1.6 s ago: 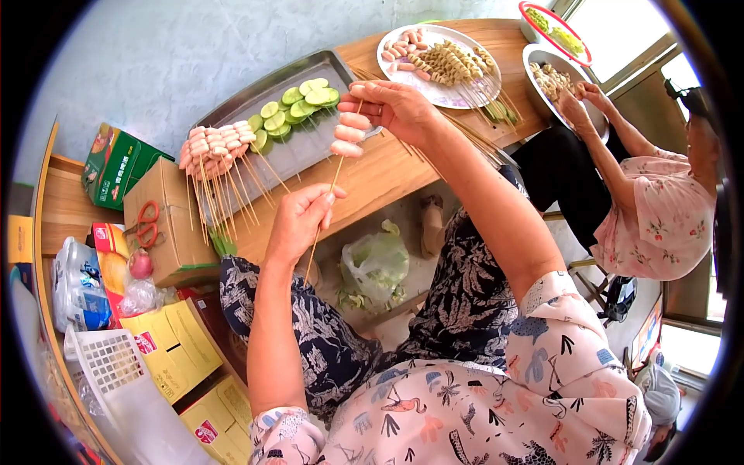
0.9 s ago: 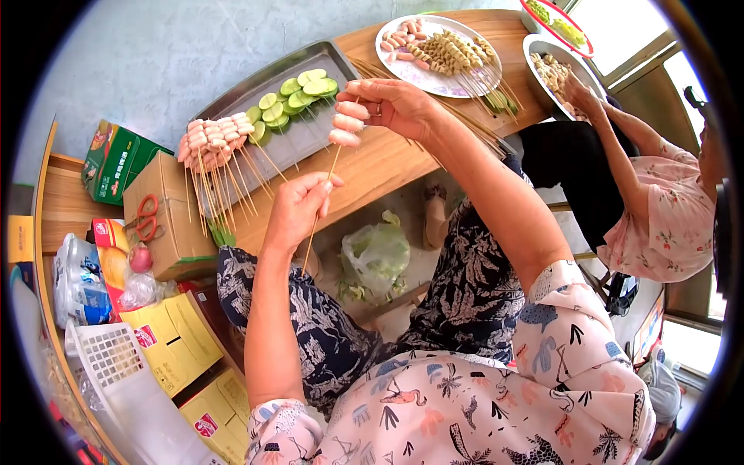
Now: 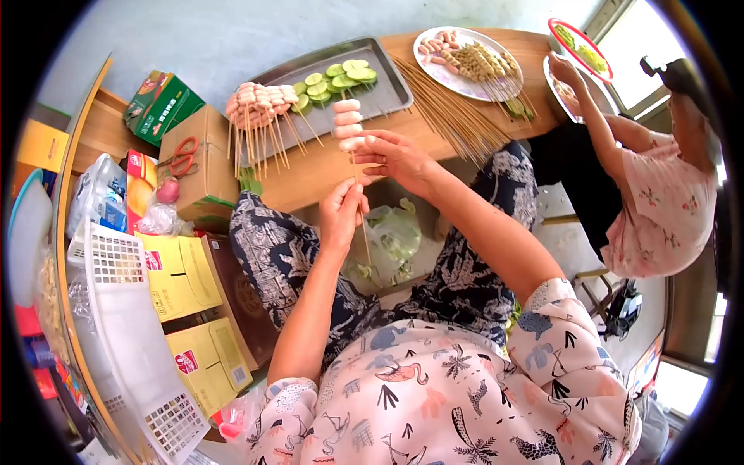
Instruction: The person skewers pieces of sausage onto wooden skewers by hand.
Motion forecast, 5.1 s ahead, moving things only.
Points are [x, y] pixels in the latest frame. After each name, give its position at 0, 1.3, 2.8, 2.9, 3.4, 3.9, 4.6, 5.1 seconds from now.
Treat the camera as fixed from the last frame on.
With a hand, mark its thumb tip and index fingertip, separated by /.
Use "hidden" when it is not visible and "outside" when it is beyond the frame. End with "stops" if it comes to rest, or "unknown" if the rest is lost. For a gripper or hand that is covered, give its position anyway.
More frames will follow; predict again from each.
wooden skewer loaded with sausages: [350, 137] [297, 97] [239, 112] [239, 113] hidden hidden hidden hidden
left hand: [359, 185]/[368, 184] [309, 165]/[312, 154] [243, 137]/[251, 134] [259, 140]/[269, 137] [274, 118]/[268, 103] [283, 118]/[287, 112] [305, 109]/[315, 120] [331, 107]/[341, 118]
right hand: [368, 136]/[355, 140] [424, 128]/[409, 125] [380, 112]/[339, 132] [378, 106]/[332, 127] [406, 92]/[381, 97] [497, 171]/[495, 173] [459, 156]/[457, 161] [458, 160]/[455, 165]

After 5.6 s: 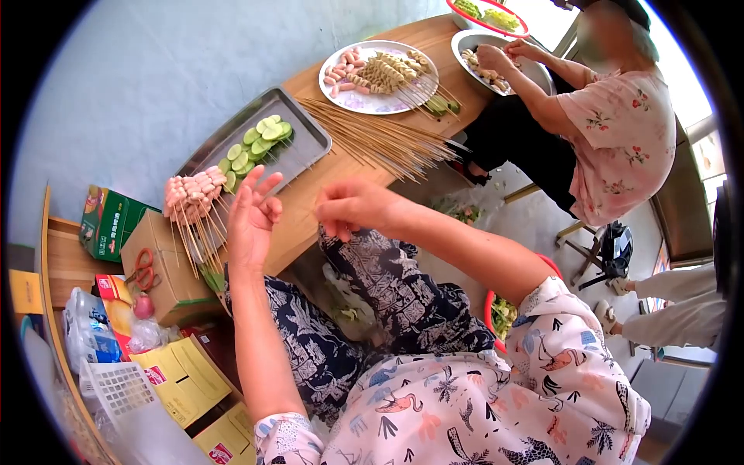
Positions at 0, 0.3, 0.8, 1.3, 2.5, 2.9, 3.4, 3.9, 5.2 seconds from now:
thin wooden skewer: [300, 208] [235, 216] [252, 225] [243, 193] [269, 207] [276, 204] hidden hidden [272, 209]
small pink sausage piece: hidden hidden hidden hidden [287, 105] [283, 109] [280, 112] [280, 112] [271, 122]
left hand: [245, 185]/[262, 170] [210, 203]/[217, 194] [223, 199]/[234, 195] [246, 195]/[267, 201] [271, 211]/[293, 220] [278, 211]/[299, 222] unknown
right hand: [317, 212]/[325, 222] [281, 193]/[291, 202] [350, 100]/[344, 89] [360, 95]/[361, 91] [297, 93]/[284, 98] [289, 101]/[276, 106] [294, 97]/[273, 110] [292, 96]/[272, 110] [278, 111]/[264, 116]

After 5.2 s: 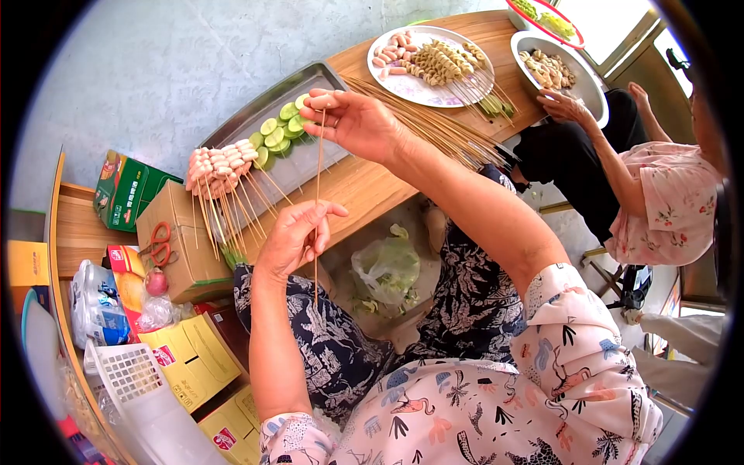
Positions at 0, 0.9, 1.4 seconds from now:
thin wooden skewer: [317, 202] [309, 183] [313, 179]
small pink sausage piece: [323, 102] [307, 156] [313, 158]
left hand: [322, 203]/[341, 214] [314, 190]/[334, 203] [318, 192]/[338, 204]
right hand: [335, 91]/[315, 94] [387, 77]/[381, 70] [386, 80]/[383, 79]

